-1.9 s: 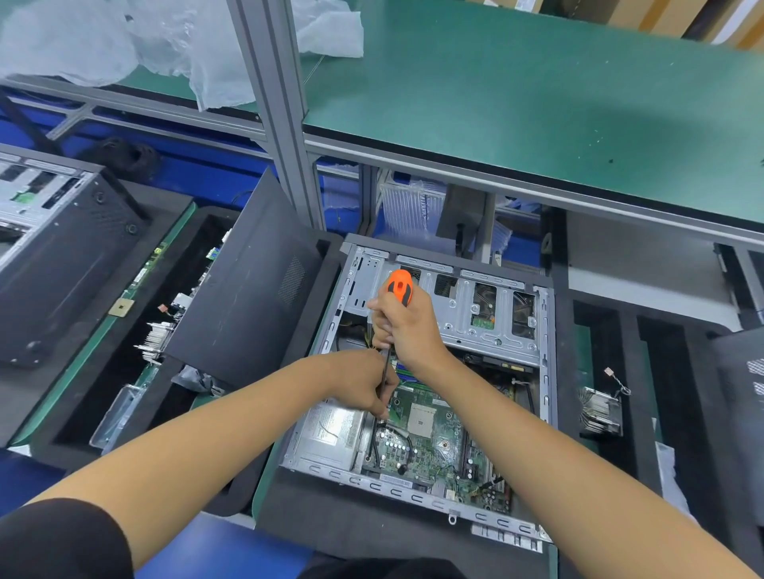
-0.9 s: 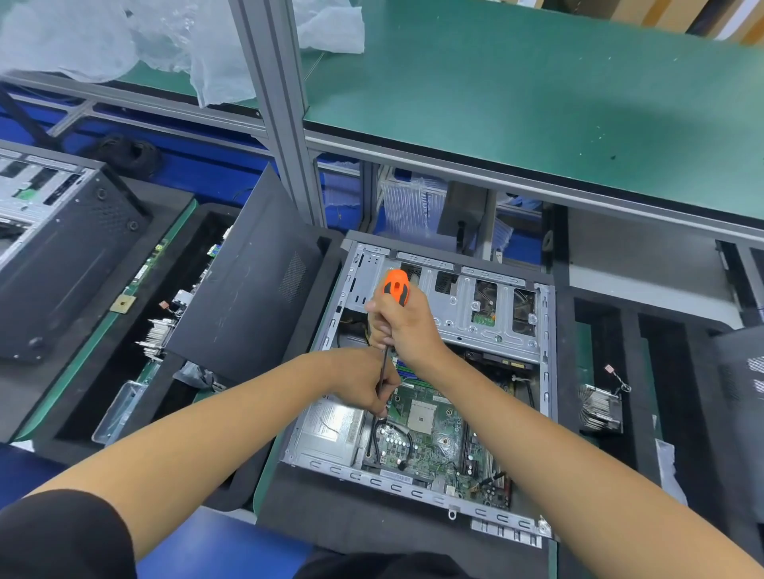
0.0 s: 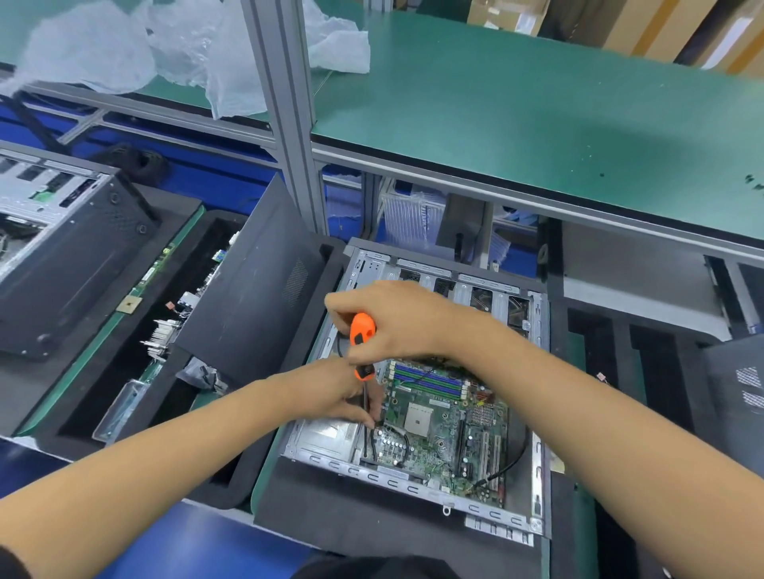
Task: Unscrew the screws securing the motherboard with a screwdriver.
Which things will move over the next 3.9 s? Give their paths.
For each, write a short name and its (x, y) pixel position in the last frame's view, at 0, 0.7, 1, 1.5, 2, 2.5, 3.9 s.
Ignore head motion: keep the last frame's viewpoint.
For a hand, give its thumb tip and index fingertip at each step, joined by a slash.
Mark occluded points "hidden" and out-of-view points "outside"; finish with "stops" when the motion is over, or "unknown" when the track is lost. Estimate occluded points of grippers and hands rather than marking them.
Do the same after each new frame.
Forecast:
orange and black screwdriver: (364, 368) (366, 391) (371, 387) (373, 386) (374, 392) stops
left hand: (375, 423)/(358, 413) (387, 427)/(378, 422) (387, 424)/(374, 416) (391, 424)/(371, 422) (388, 426)/(371, 420) (390, 432)/(367, 423) (380, 438)/(367, 427)
right hand: (349, 350)/(356, 329) (368, 383)/(326, 372) (354, 366)/(363, 356) (341, 349)/(357, 332) (350, 370)/(358, 349) (361, 383)/(356, 368) (361, 363)/(371, 355)

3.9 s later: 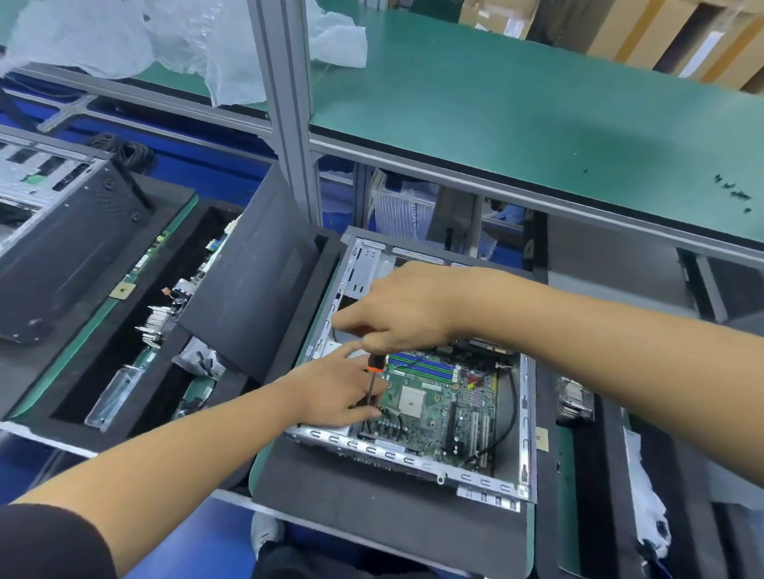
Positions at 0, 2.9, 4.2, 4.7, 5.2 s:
orange and black screwdriver: (375, 367) hidden (407, 345) (429, 318) (446, 304)

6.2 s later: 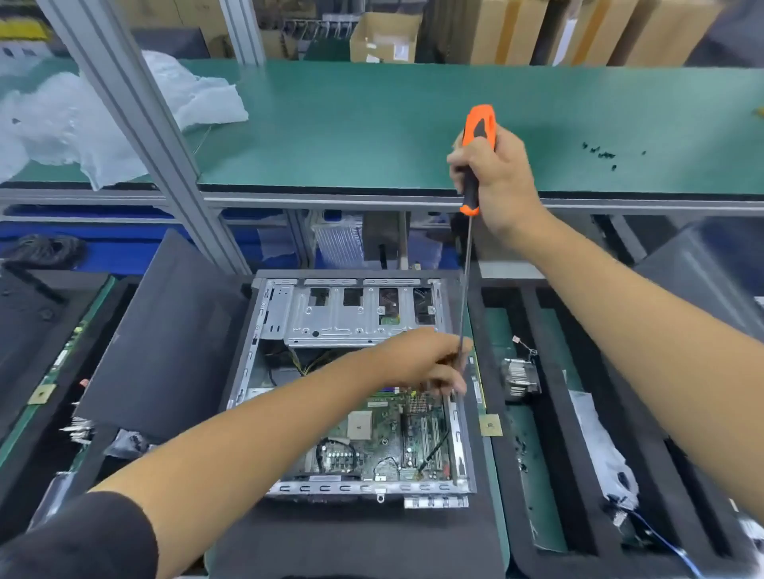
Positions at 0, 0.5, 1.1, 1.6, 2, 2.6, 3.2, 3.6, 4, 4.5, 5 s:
orange and black screwdriver: (470, 205) (558, 275) (579, 379) (603, 357) (564, 207) (395, 317) (400, 358) (407, 358) (407, 355) (402, 361) (404, 361)
left hand: (464, 388)/(450, 374) (527, 429)/(533, 425) (525, 446)/(530, 447) (539, 445)/(543, 431) (506, 376)/(509, 378) (402, 433)/(402, 432) (408, 468)/(407, 469) (403, 480)/(415, 464) (382, 476)/(395, 470) (406, 472)/(398, 463) (409, 471)/(404, 466)
right hand: (450, 156)/(466, 164) (530, 240)/(545, 246) (573, 368)/(580, 362) (594, 334)/(600, 330) (558, 161)/(572, 134) (383, 292)/(380, 273) (385, 336)/(390, 322) (393, 334)/(398, 321) (393, 332)/(399, 319) (388, 337)/(394, 324) (387, 337)/(394, 323)

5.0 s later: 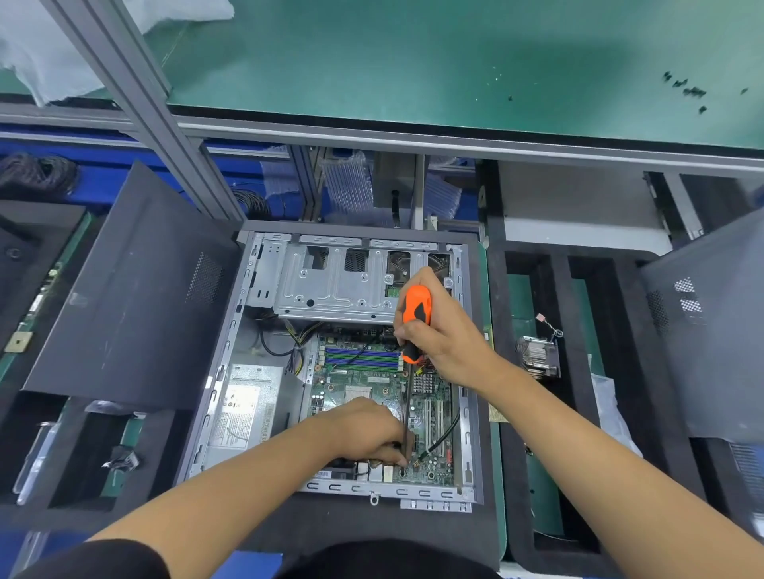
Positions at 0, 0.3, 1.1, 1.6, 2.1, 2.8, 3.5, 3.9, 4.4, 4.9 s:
orange and black screwdriver: (412, 355) (412, 355) (401, 389) (396, 437) (411, 457) (411, 468) (420, 461) (423, 468) (414, 468) (416, 458)
left hand: (408, 460)/(402, 450) (408, 457)/(406, 449) (404, 462)/(398, 453) (397, 458)/(396, 453) (397, 464)/(391, 464) (394, 455)/(395, 458) (394, 459)/(410, 458) (403, 471)/(403, 459) (397, 466)/(403, 462) (389, 460)/(400, 462)
right hand: (394, 324)/(403, 306) (397, 325)/(403, 306) (378, 352)/(402, 336) (398, 411)/(386, 415) (399, 423)/(411, 411) (416, 444)/(409, 440) (446, 423)/(417, 438) (416, 429)/(422, 427) (405, 428)/(413, 424) (392, 411)/(410, 403)

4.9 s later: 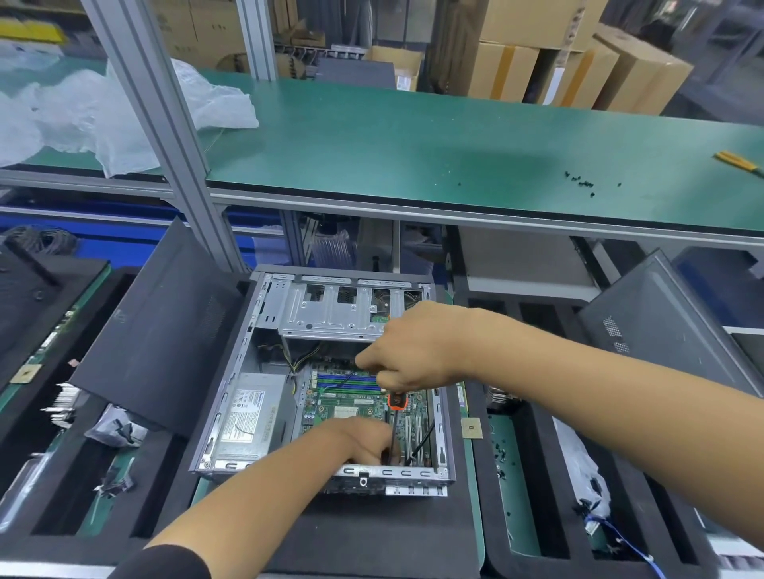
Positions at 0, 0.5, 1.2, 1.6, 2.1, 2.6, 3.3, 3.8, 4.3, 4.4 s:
orange and black screwdriver: (398, 402) (398, 395) (392, 397) (391, 399) (390, 397) (391, 397) (400, 394) (402, 391) (413, 377) (420, 370)
left hand: (375, 466)/(384, 469) (375, 472)/(387, 472) (379, 463)/(379, 464) (379, 454)/(382, 456) (382, 459)/(387, 462) (386, 456)/(385, 459) (388, 453)/(384, 456) (383, 456)/(382, 458) (399, 451)/(395, 454) (400, 456)/(399, 453)
right hand: (380, 368)/(393, 362) (377, 362)/(388, 354) (403, 369)/(387, 384) (400, 379)/(391, 373) (399, 375)/(388, 374) (389, 377)/(389, 362) (412, 378)/(390, 377) (403, 378)/(395, 365) (417, 356)/(411, 349) (421, 347)/(416, 340)

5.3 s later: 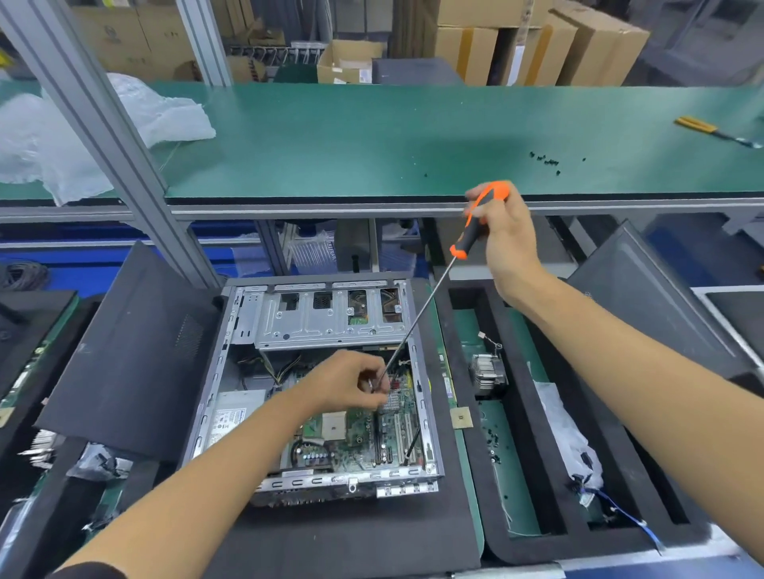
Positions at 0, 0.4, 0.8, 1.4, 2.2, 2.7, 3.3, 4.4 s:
orange and black screwdriver: (462, 247) (574, 228) (601, 277) (557, 277) (381, 303) (385, 337) (380, 344) (368, 365)
left hand: (386, 401)/(383, 393) (468, 388)/(475, 371) (488, 402)/(502, 400) (498, 405)/(510, 392) (396, 426)/(397, 423) (400, 457)/(391, 458) (397, 465)/(397, 460) (400, 466)/(398, 460)
right hand: (476, 214)/(471, 203) (587, 158)/(595, 166) (595, 218)/(599, 223) (547, 227)/(553, 230) (357, 252)/(362, 257) (365, 311)/(367, 311) (362, 320)/(365, 319) (350, 358)/(344, 357)

